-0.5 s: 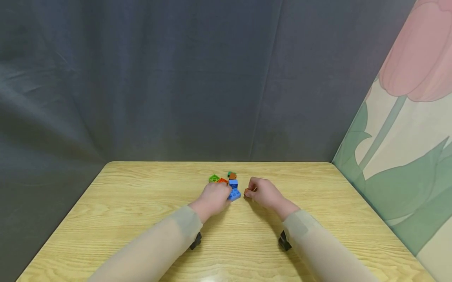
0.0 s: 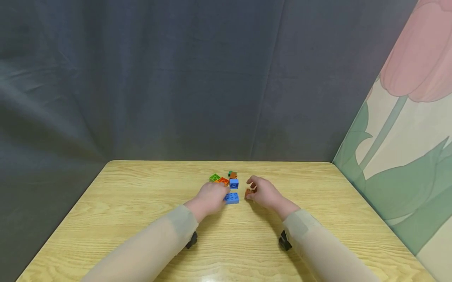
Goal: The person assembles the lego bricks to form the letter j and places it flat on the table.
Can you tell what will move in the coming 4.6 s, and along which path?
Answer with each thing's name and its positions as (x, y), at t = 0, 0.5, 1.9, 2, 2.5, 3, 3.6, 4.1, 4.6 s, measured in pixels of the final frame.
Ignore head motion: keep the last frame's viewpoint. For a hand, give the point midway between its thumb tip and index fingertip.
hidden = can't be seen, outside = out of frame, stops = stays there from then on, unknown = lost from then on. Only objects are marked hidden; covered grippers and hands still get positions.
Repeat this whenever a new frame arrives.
brown lego brick: (249, 194) (246, 192) (238, 194) stops
left hand: (232, 197) (231, 199) (230, 199) (230, 199) (230, 199) (231, 200) (225, 187) (225, 187) (225, 182)
right hand: (251, 191) (248, 192) (240, 194) stops

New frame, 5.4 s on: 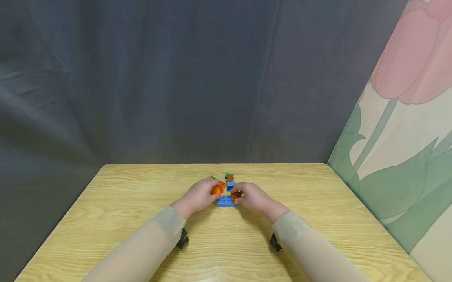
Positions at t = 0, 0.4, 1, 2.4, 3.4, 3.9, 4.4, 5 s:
orange lego brick: (216, 190) (216, 195) (218, 197) stops
small blue lego brick: (230, 186) (230, 186) (230, 186) (230, 186) (232, 182) (234, 186) (236, 192) (238, 192)
right hand: (238, 197) (238, 197) (238, 198) (236, 182) (237, 180) (241, 185) (242, 192) (242, 193)

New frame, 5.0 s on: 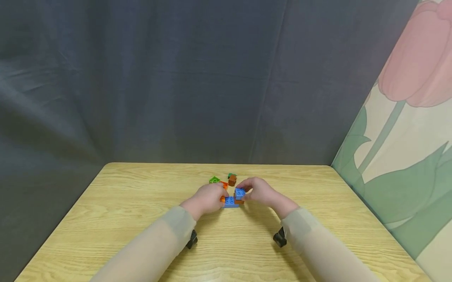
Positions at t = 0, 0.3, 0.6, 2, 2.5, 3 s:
right hand: (244, 194) (244, 195) (242, 195) (242, 195) (240, 195) (238, 181)

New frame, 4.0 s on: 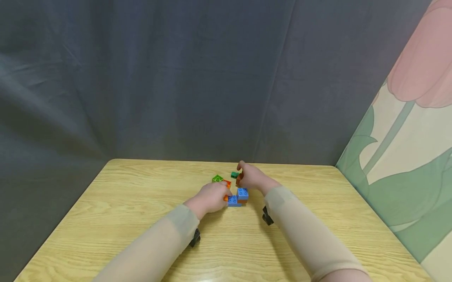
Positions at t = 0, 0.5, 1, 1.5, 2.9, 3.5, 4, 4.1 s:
brown lego brick: (239, 179) (242, 175) (244, 175) (245, 184) (243, 190) stops
right hand: (243, 178) (245, 176) (248, 175) (248, 182) (246, 189) stops

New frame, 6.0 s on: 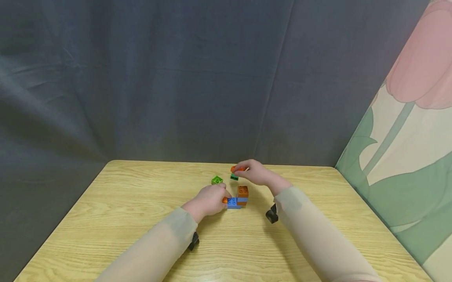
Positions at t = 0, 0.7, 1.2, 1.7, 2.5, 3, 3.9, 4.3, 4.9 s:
orange lego brick: (239, 169) (257, 192) (252, 204) (254, 198) (254, 187) (250, 185) (244, 187) stops
right hand: (239, 173) (261, 196) (261, 198) (257, 201) (256, 189) (251, 187) (245, 188) stops

